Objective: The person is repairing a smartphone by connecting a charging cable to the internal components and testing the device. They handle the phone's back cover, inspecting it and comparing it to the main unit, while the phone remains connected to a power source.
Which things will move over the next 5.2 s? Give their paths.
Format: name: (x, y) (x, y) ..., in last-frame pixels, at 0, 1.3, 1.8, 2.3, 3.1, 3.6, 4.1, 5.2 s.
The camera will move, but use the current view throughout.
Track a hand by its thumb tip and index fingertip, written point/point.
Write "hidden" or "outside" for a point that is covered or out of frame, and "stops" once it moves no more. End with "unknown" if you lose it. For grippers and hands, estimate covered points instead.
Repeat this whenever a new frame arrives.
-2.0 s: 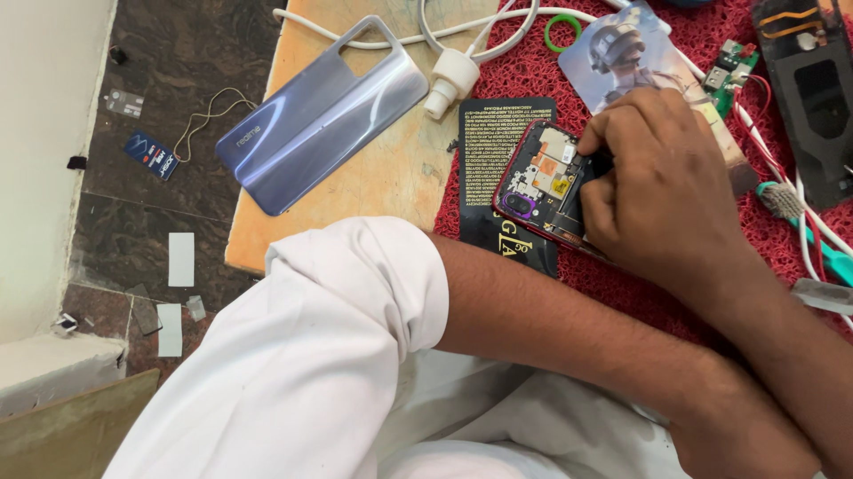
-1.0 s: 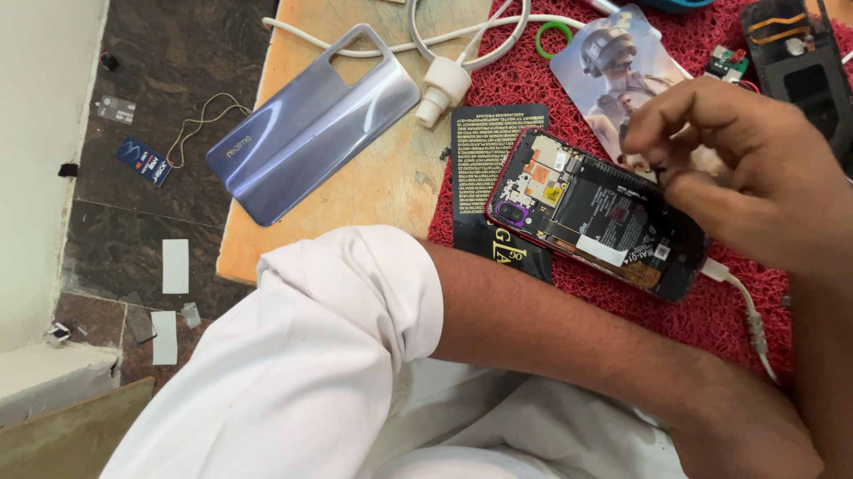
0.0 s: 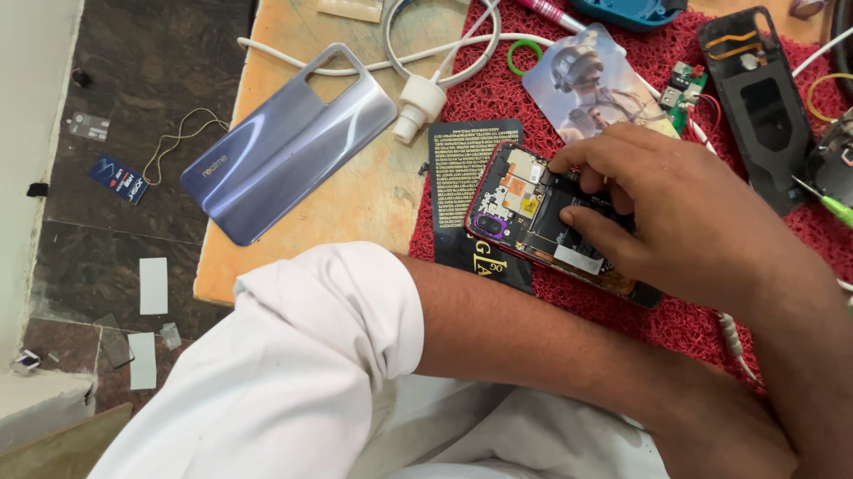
opened red smartphone: (557, 220) (557, 220) (557, 220) (537, 216) outside (785, 260) (712, 214) outside
white charging cable: (730, 333) (730, 333) (730, 333) outside outside outside outside (800, 419)
right hand: (564, 216)/(555, 164) (568, 228)/(546, 179) (547, 265)/(531, 202) (535, 279)/(530, 192) outside (776, 418)/(803, 383) (759, 400)/(791, 366) (773, 375)/(737, 383)

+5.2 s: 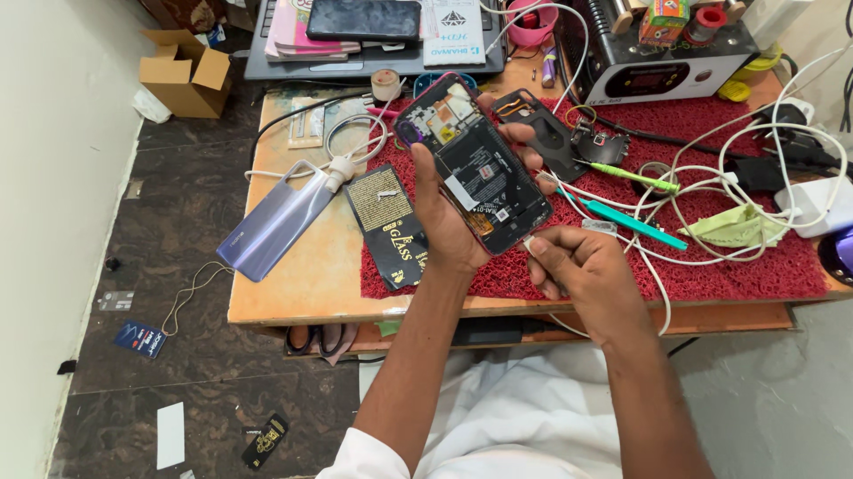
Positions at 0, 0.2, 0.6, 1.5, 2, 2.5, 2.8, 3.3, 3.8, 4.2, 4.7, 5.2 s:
opened red smartphone: (473, 165) (479, 171) (504, 156) (471, 105) (466, 105) (462, 105) (461, 105) (472, 93) (471, 98) (470, 97) (462, 105) (462, 108)
white charging cable: (532, 247) (533, 249) (531, 287) (519, 197) (506, 199) (500, 198) (498, 199) (505, 194) (502, 200) (501, 198) (500, 199) (509, 197)
left hand: (411, 149)/(486, 109) (418, 150)/(494, 117) (457, 103)/(522, 107) (469, 68)/(474, 68) (467, 69)/(472, 68) (463, 68)/(467, 68) (465, 67)/(467, 68) (435, 64)/(469, 58) (446, 73)/(459, 74) (444, 69)/(461, 68) (453, 71)/(463, 65) (397, 48)/(458, 39)
right hand: (533, 244)/(527, 258) (530, 247)/(526, 262) (538, 190)/(506, 181) (489, 159)/(476, 118) (485, 162)/(474, 126) (483, 161)/(472, 128) (482, 164)/(471, 130) (490, 150)/(477, 117) (487, 153)/(475, 118) (485, 153)/(475, 120) (487, 157)/(473, 123) (490, 150)/(471, 122)

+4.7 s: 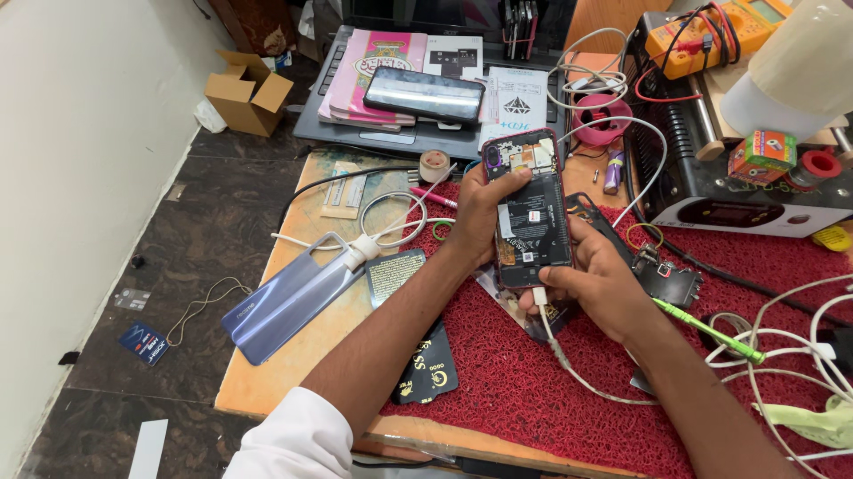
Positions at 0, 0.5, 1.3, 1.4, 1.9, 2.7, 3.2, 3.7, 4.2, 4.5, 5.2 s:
opened red smartphone: (526, 209) (526, 217) (524, 217) (524, 217) (546, 216) (527, 219) (489, 385) (498, 420) (501, 409) (498, 405) (499, 398)
white charging cable: (556, 347) (570, 356) (561, 358) (561, 360) (570, 364) (591, 371) outside outside outside outside outside
pink-purple phone back cover with black inside: (594, 221) (594, 221) (594, 221) (594, 221) (594, 221) (594, 221) (591, 211) (632, 229) (613, 244) (610, 259) (595, 241)
left hand: (524, 172)/(536, 167) (467, 139)/(536, 140) (459, 133)/(542, 126) (461, 133)/(543, 126) (473, 135)/(551, 131) (440, 125)/(524, 109) (389, 262)/(469, 234) (422, 292)/(494, 269) (421, 292)/(490, 268) (414, 293)/(480, 264) (418, 287)/(475, 262)
right hand: (544, 273)/(534, 229) (551, 273)/(532, 232) (542, 280)/(527, 231) (542, 281)/(527, 231) (551, 283)/(533, 230) (654, 215)/(636, 200) (600, 232)/(613, 218) (679, 217)/(665, 221) (646, 217)/(643, 213) (572, 335)/(592, 287) (643, 287)/(623, 252)

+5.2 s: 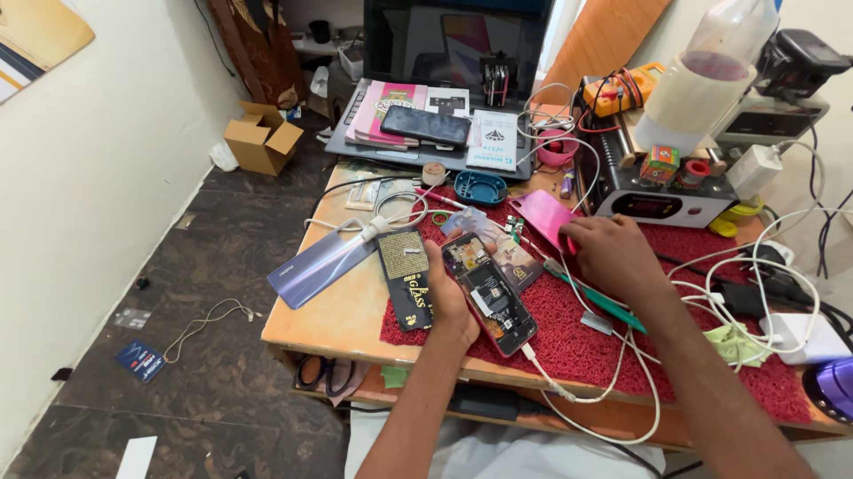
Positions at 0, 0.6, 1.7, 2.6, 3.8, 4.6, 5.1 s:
opened red smartphone: (488, 294) (500, 288) (503, 258) stops
white charging cable: (562, 391) (592, 366) stops
pink-purple phone back cover with black inside: (549, 220) (572, 241) (546, 249) (560, 278) (557, 300) (547, 306) (539, 315)
left hand: (426, 239)/(465, 227) (465, 226)/(461, 213) (531, 262)/(535, 255) (537, 274)/(541, 274) (511, 282)/(579, 290) (501, 277)/(568, 293) (490, 281)/(564, 293)
right hand: (584, 250)/(569, 226) (625, 273)/(609, 265) (617, 313)/(623, 320) (609, 325)/(618, 295) (572, 376)/(570, 378) (643, 354)/(607, 360) (600, 383)/(596, 367)

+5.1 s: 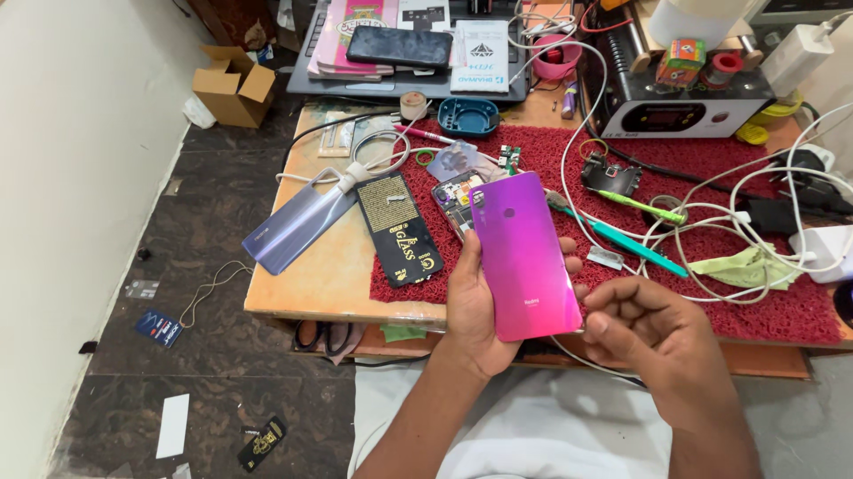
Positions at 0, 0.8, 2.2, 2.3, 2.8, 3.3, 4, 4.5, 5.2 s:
pink-purple phone back cover with black inside: (524, 257) (527, 259) (614, 362) (626, 384) (636, 400) (637, 382) (586, 341) (581, 349) (538, 296)
left hand: (465, 225)/(552, 228) (460, 228)/(555, 233) (591, 428)/(591, 310) (594, 453)/(596, 317) (608, 478)/(608, 325) (604, 438)/(604, 331) (577, 331)/(599, 347) (574, 316)/(606, 340) (515, 272)/(541, 287)
right hand: (597, 323)/(593, 305) (591, 339)/(600, 322) (670, 331)/(706, 317) (680, 345)/(721, 342) (677, 371)/(745, 367) (675, 349)/(725, 339) (661, 289)/(641, 302) (678, 283)/(653, 311) (580, 349)/(582, 360)

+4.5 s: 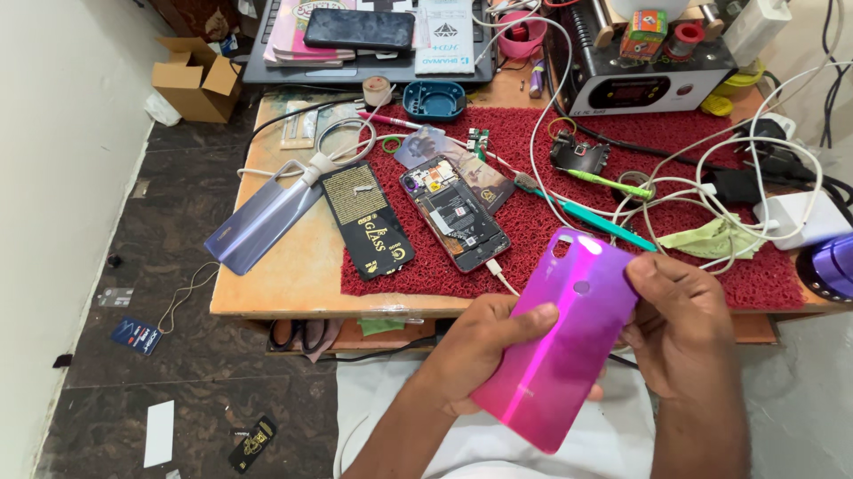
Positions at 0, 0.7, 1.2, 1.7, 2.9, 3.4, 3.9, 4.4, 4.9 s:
pink-purple phone back cover with black inside: (556, 339) (512, 287) (508, 278) (525, 289) (536, 294) (490, 301) (496, 302) (495, 302) (473, 295)
left hand: (545, 307)/(580, 330) (487, 264)/(515, 277) (473, 257)/(499, 297) (483, 269)/(508, 305) (510, 284)/(519, 252) (426, 259)/(525, 247) (436, 263)/(542, 272) (433, 272)/(546, 275) (412, 280)/(495, 270)
right hand: (651, 267)/(628, 296) (555, 340)/(559, 350) (570, 348)/(562, 337) (660, 334)/(540, 305) (560, 343)/(566, 312) (514, 396)/(508, 372) (517, 392)/(527, 379) (515, 396)/(516, 381) (513, 355)/(505, 351)

